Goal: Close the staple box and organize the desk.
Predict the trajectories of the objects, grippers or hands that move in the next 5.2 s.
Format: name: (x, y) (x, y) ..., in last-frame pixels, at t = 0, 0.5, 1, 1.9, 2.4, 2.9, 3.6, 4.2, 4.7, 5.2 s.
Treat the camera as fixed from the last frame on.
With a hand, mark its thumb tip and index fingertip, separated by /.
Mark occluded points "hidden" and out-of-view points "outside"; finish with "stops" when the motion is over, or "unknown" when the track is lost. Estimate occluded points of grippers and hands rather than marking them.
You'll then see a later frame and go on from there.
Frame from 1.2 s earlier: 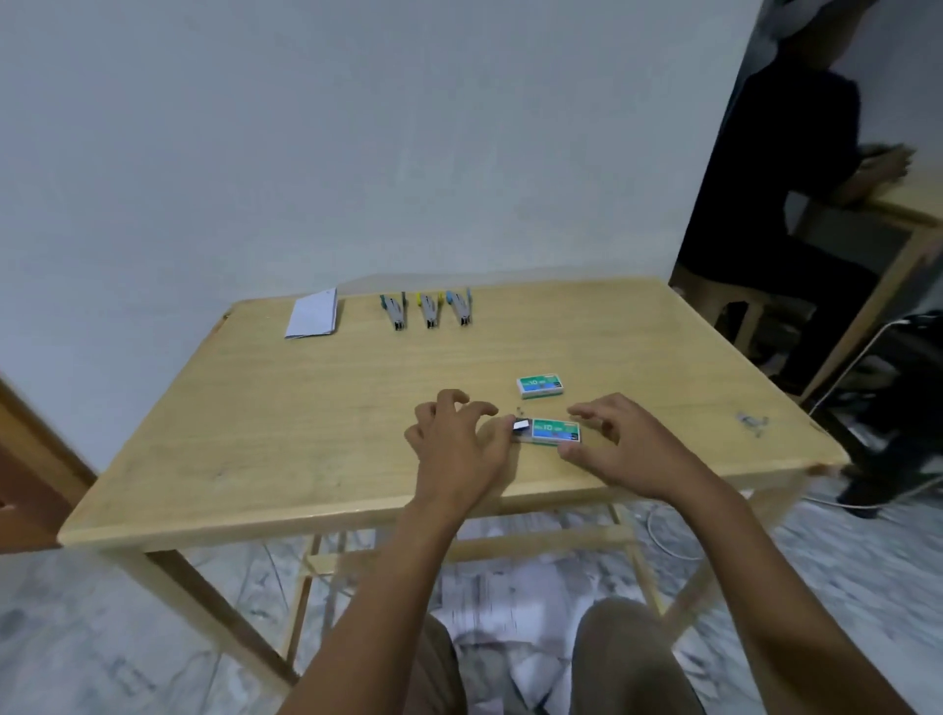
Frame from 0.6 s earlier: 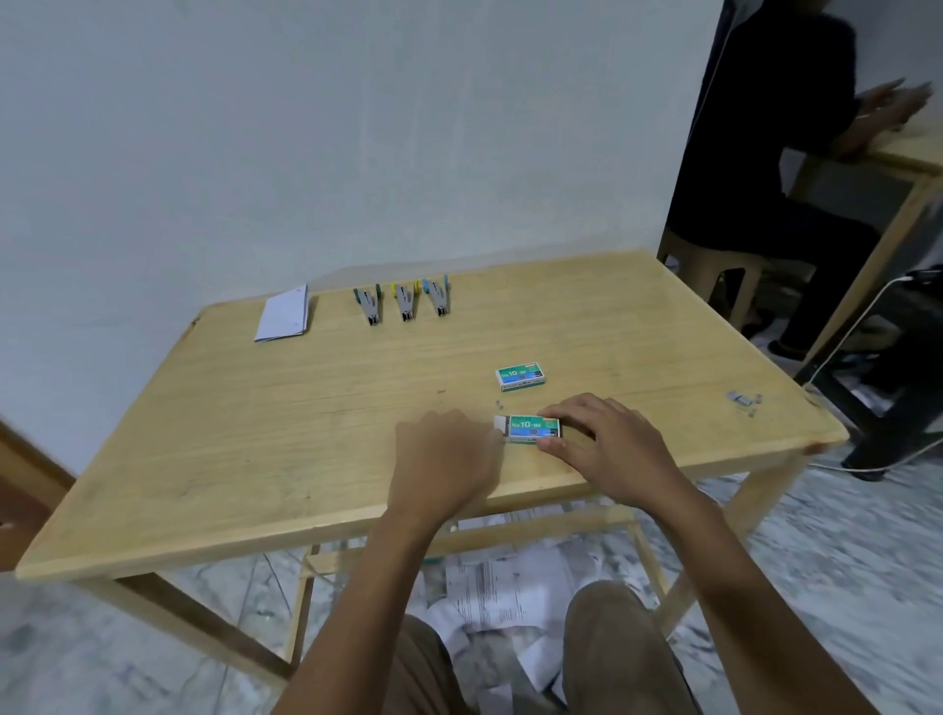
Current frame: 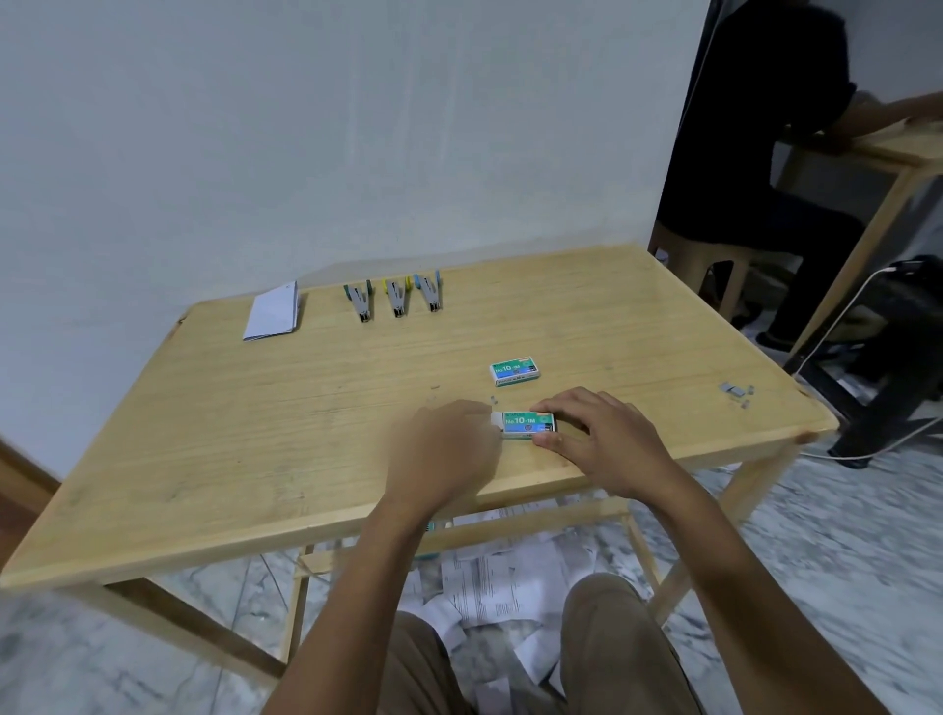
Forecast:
green and blue staple box: (528, 425) (528, 426) (532, 428) (531, 422) (529, 419) (530, 428) (534, 404) (512, 361) (535, 364) (534, 373)
green and blue staple box: (514, 372) (514, 372) (514, 372) (514, 372) (514, 372) (514, 372) (514, 372) (514, 372) (529, 377) (528, 388)
small loose staple piece: (494, 400) (494, 400) (494, 400) (494, 400) (494, 400) (494, 400) (494, 400) (494, 400) (497, 415) (501, 432)
left hand: (493, 419)/(498, 410) (500, 416)/(504, 411) (508, 422)/(504, 422) (504, 420)/(503, 408) (498, 418)/(503, 401) (511, 430)/(513, 413) (505, 420)/(496, 390) (508, 415)/(440, 372) (503, 389)/(504, 380) (492, 434)/(498, 424)
right hand: (535, 428)/(530, 402) (537, 428)/(530, 403) (542, 429)/(529, 405) (539, 425)/(525, 402) (542, 424)/(524, 407) (540, 428)/(523, 406) (542, 408)/(531, 393) (508, 372)/(508, 336) (531, 372)/(534, 349) (530, 383)/(530, 362)

